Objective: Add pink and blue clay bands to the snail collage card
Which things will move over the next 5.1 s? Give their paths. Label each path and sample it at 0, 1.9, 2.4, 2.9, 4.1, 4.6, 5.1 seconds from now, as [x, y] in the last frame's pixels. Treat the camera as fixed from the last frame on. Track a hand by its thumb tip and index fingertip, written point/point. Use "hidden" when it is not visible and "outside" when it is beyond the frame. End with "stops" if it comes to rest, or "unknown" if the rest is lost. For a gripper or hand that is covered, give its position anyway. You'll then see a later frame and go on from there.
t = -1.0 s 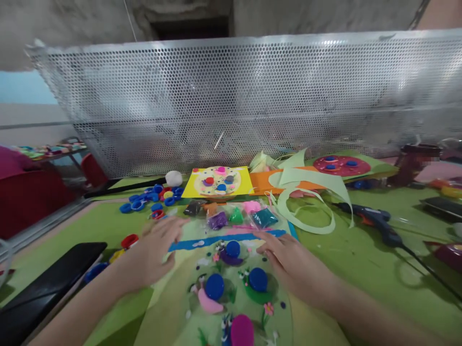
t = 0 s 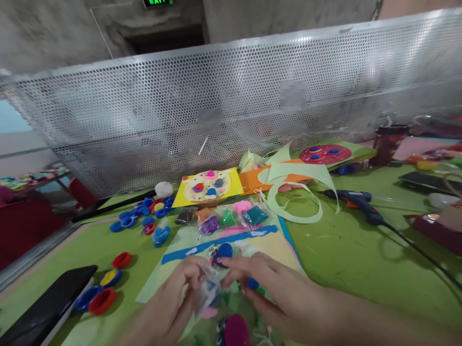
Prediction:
clear plastic bag of white clay: [206, 290] [216, 313] [208, 296] [208, 304] [177, 252] [153, 259] [133, 265]
left hand: [195, 283]/[193, 292] [224, 325]/[213, 310] [209, 307]/[199, 289] [215, 320]/[207, 288] [184, 259]/[182, 242] [167, 254]/[164, 233] [170, 267]/[182, 256]
right hand: [251, 294]/[220, 267] [248, 340]/[211, 277] [255, 288]/[225, 255] [248, 315]/[217, 272] [234, 277]/[235, 250] unknown

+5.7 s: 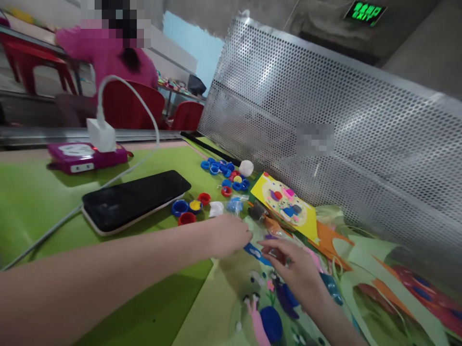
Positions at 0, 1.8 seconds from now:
right hand: [265, 251]/[256, 245] [259, 251]/[249, 233]

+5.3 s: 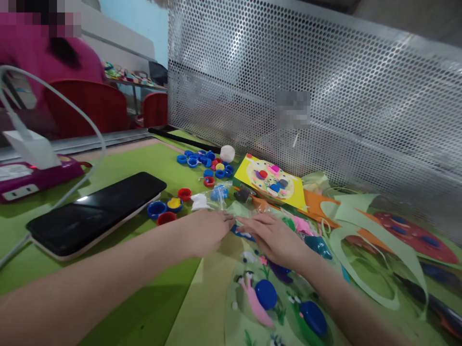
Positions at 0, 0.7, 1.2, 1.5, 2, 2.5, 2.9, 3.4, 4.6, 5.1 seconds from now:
left hand: [220, 234]/[235, 225] [219, 235]/[236, 221] [220, 234]/[236, 221] [220, 234]/[236, 220] [219, 234]/[236, 221] [219, 234]/[236, 221] [219, 234]/[235, 222] [228, 221]/[243, 210] [247, 224]/[239, 206] [245, 215]/[240, 201]
right hand: [253, 232]/[237, 221] [257, 233]/[236, 219] [259, 233]/[238, 217] [262, 238]/[239, 219] [260, 235]/[238, 217] [261, 235]/[240, 217] [258, 237]/[238, 214] [293, 218]/[282, 191] [349, 315]/[323, 282] [344, 307]/[320, 276]

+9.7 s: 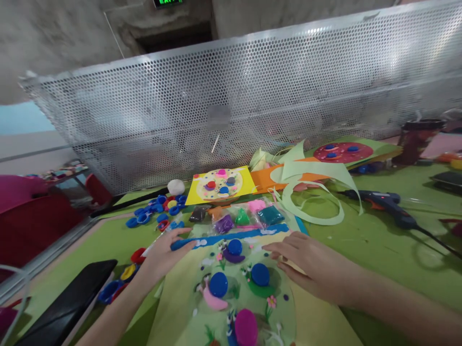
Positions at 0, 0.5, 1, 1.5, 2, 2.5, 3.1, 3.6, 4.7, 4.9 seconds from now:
clear plastic bag of white clay: hidden hidden [162, 240] [228, 284] [246, 306] [245, 319] [219, 285] [166, 238] [169, 242] [169, 243]
left hand: [197, 239]/[191, 231] [186, 232]/[182, 225] [175, 236]/[171, 229] [241, 301]/[236, 248] [257, 323]/[253, 274] [257, 339]/[251, 283] [235, 295]/[226, 242] [178, 243]/[175, 227] [180, 241]/[174, 235] [181, 241]/[174, 236]
right hand: [282, 263]/[267, 256] [284, 260]/[276, 263] [285, 259]/[274, 260] [286, 319]/[248, 268] [284, 339]/[239, 281] [280, 337]/[241, 276] [271, 294]/[251, 248] [226, 253]/[216, 228] [211, 244]/[218, 236] [214, 250]/[221, 239]

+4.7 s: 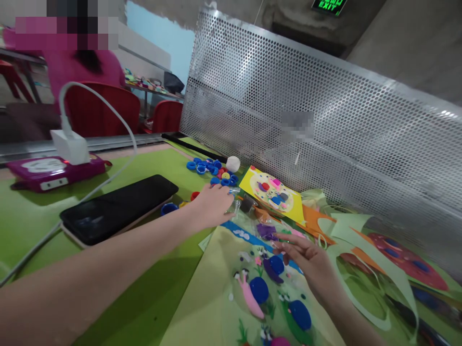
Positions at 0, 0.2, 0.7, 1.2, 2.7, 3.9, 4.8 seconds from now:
left hand: [234, 213]/[228, 203] [234, 213]/[228, 203] [235, 213]/[228, 203] [234, 213]/[227, 203] [228, 216]/[227, 204] stops
right hand: [280, 243]/[274, 238] [276, 250]/[274, 242] [279, 247]/[277, 242] [276, 253]/[278, 241] [279, 250]/[283, 232] [278, 254]/[281, 238] [295, 238]/[281, 238]

